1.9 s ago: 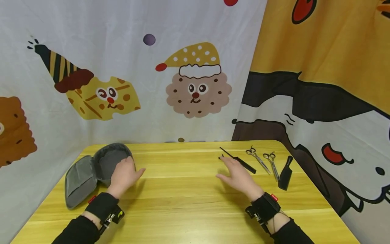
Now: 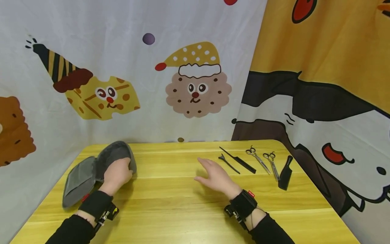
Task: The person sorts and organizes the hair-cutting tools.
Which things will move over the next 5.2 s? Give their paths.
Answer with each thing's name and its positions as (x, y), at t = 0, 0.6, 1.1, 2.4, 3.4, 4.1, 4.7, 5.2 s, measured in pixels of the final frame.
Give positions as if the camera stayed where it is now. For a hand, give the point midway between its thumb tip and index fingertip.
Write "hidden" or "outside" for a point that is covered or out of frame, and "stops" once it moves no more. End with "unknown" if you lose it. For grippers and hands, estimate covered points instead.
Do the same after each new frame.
gray fabric zip case: (101, 171) (125, 157) (159, 157) (185, 163) (192, 173) (195, 175) stops
left hand: (132, 169) (145, 176) (160, 184) (165, 182) (172, 189) (173, 189) (174, 191) (177, 188)
right hand: (197, 169) (202, 162) (209, 153) (215, 168) (221, 176) (223, 179) (226, 181) (223, 169)

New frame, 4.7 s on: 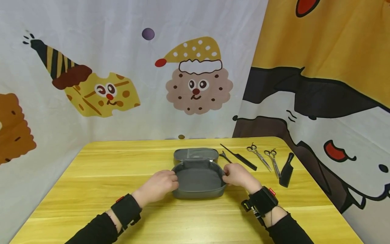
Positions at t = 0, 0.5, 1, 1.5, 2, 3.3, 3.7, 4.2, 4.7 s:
left hand: (175, 189) (178, 185) (176, 174) (174, 169) (171, 164) (173, 158) (178, 156) (182, 155) (186, 155)
right hand: (227, 179) (224, 166) (235, 157) (244, 156) (253, 155) (260, 157) (262, 160) stops

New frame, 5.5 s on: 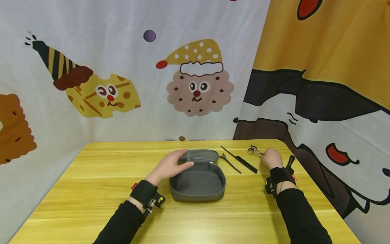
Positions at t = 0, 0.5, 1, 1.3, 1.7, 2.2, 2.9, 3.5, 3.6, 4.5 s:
silver hair-cutting scissors: (260, 154) (252, 148) (237, 147) (226, 148) (214, 151) (206, 156) (202, 157) (194, 155) (193, 155) (179, 154)
left hand: (192, 158) (195, 153) (194, 151) (192, 150) (194, 150) (194, 153) (192, 155) (183, 154) (181, 154) (167, 154)
right hand: (266, 159) (257, 152) (241, 149) (231, 150) (221, 154) (211, 158) (208, 159) (214, 152) (217, 150) (222, 153)

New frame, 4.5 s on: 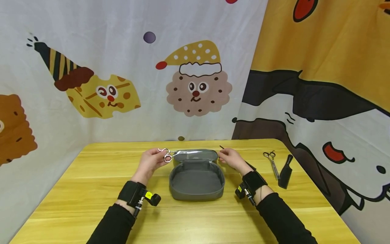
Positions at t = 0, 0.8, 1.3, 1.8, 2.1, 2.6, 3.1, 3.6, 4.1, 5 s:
silver hair-cutting scissors: (179, 153) (175, 153) (173, 153) (170, 153) (169, 153) (167, 153) (165, 152) (164, 150) (165, 148) (170, 145)
left hand: (167, 153) (163, 153) (161, 153) (158, 153) (157, 153) (155, 153) (153, 153) (152, 151) (153, 149) (158, 146)

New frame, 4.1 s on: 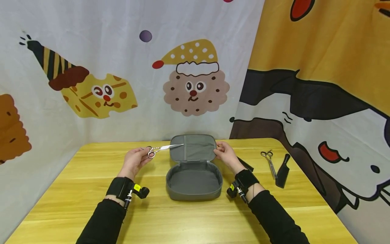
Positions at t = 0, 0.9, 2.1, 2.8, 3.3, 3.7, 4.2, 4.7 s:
silver hair-cutting scissors: (162, 148) (167, 145) (173, 144) (176, 144) (177, 143) (178, 143) (181, 143) (183, 143)
left hand: (150, 149) (155, 146) (161, 144) (165, 144) (165, 144) (165, 143) (168, 143) (169, 143)

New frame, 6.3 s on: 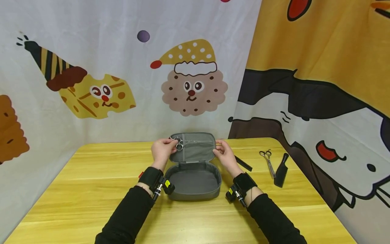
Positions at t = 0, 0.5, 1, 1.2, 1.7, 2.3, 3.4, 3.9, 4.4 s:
left hand: (177, 142) (176, 142) (172, 144) (168, 143) (167, 147) (169, 153) (170, 155) stops
right hand: (215, 146) (214, 146) (215, 146) (214, 146) (214, 146) (214, 147) (213, 151) (214, 153) (214, 154)

